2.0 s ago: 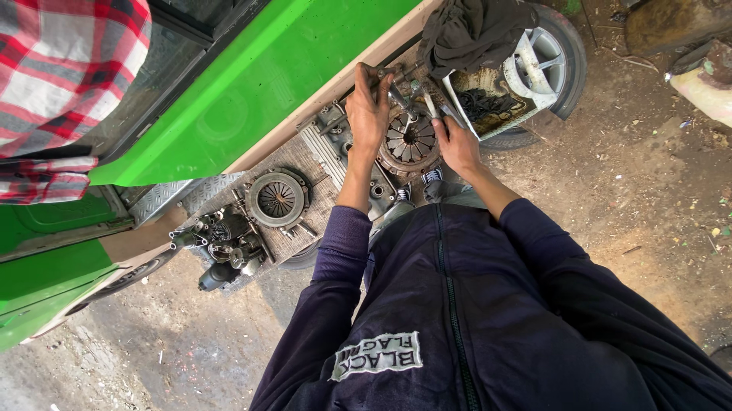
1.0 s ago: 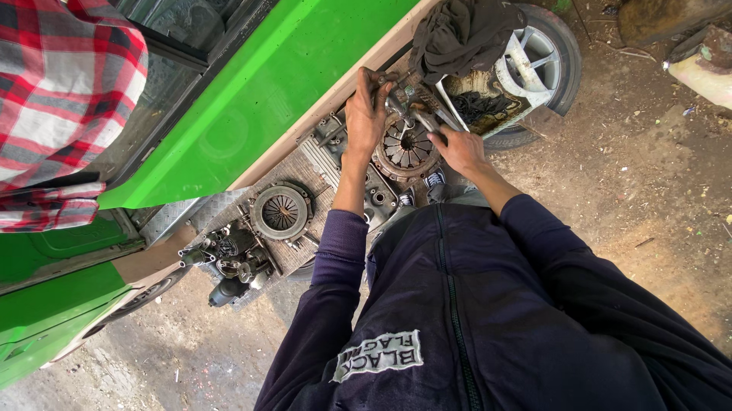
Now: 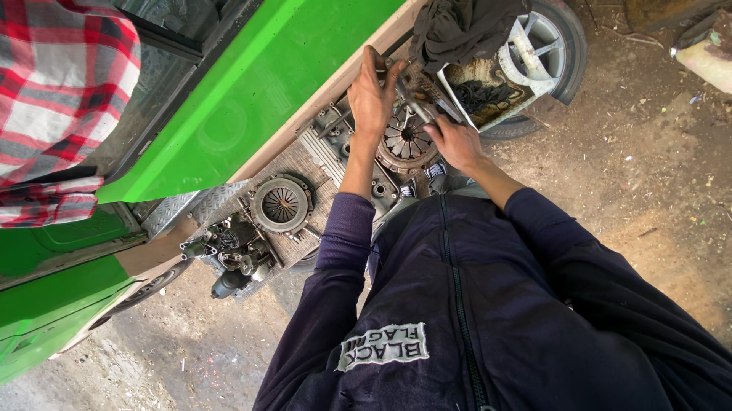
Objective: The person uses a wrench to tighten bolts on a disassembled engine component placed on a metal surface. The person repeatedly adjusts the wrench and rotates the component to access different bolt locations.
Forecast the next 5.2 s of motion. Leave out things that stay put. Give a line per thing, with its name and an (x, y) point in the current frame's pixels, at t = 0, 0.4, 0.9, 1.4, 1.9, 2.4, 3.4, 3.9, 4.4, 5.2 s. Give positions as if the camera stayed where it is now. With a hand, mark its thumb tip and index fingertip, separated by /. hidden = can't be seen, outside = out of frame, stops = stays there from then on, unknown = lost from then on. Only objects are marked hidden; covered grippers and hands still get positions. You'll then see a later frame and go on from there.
dark metal shaft component: (395, 80) (395, 77) (398, 77) (402, 74) (397, 77) (395, 77) (390, 77) (395, 83) (411, 81) (420, 81)
left hand: (400, 63)/(377, 51) (400, 58)/(374, 45) (402, 54)/(379, 44) (403, 46)/(383, 34) (395, 49)/(373, 34) (395, 48)/(367, 34) (390, 52)/(370, 52) (392, 56)/(373, 55) (419, 62)/(398, 55) (426, 56)/(410, 51)
right hand: (428, 132)/(439, 132) (432, 128)/(446, 133) (430, 127)/(443, 129) (428, 134)/(440, 133) (429, 128)/(441, 122) (426, 129)/(440, 129) (426, 127)/(439, 129) (422, 127)/(438, 124) (424, 114)/(427, 103) (430, 122)/(445, 114)

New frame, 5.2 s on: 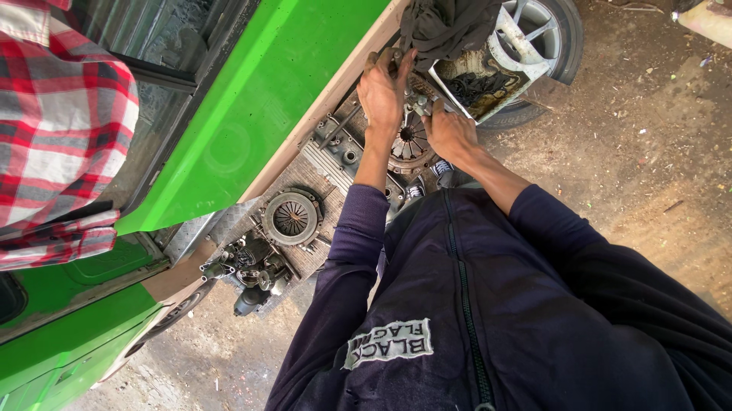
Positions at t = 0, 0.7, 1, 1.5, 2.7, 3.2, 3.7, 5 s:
metal ratchet wrench: (424, 110) (424, 105) (422, 112) (426, 103) (444, 96) (426, 99) (431, 134) (433, 111)
dark metal shaft component: (406, 78) (404, 79) (396, 81) (392, 80) (392, 79) (386, 83) (378, 90) (405, 79)
left hand: (409, 52)/(394, 50) (401, 62)/(389, 56) (393, 58)/(373, 50) (389, 59)/(375, 56) (385, 57)/(374, 55) (377, 68)/(362, 66) (366, 75)/(358, 75) (396, 57)/(390, 64)
right hand: (422, 118)/(437, 107) (429, 116)/(438, 109) (430, 124)/(440, 118) (432, 112)/(441, 104) (446, 101)/(447, 105) (434, 109)/(435, 114) (433, 132)/(440, 124) (439, 128)/(435, 115)

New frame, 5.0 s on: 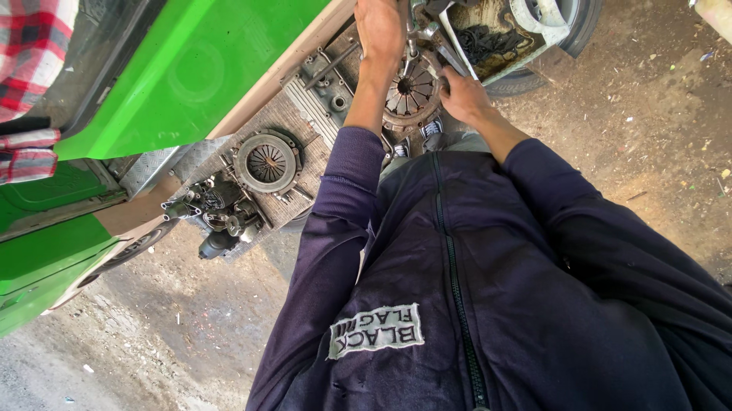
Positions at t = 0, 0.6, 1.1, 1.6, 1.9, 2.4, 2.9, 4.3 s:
metal ratchet wrench: (436, 66) (443, 56) (430, 65) (459, 55) (426, 69) (433, 65) (422, 74) (429, 69)
dark metal shaft component: (411, 23) (413, 14) (410, 12) (413, 10) (406, 11) (411, 6) (399, 14) (396, 15)
left hand: outside/(395, 1) outside outside outside outside outside outside outside
right hand: (440, 87)/(438, 72) (445, 73)/(443, 61) (431, 80)/(431, 66) (460, 67)/(461, 58) (426, 90)/(427, 77) (439, 77)/(441, 64) (432, 91)/(433, 75) (433, 83)/(431, 71)

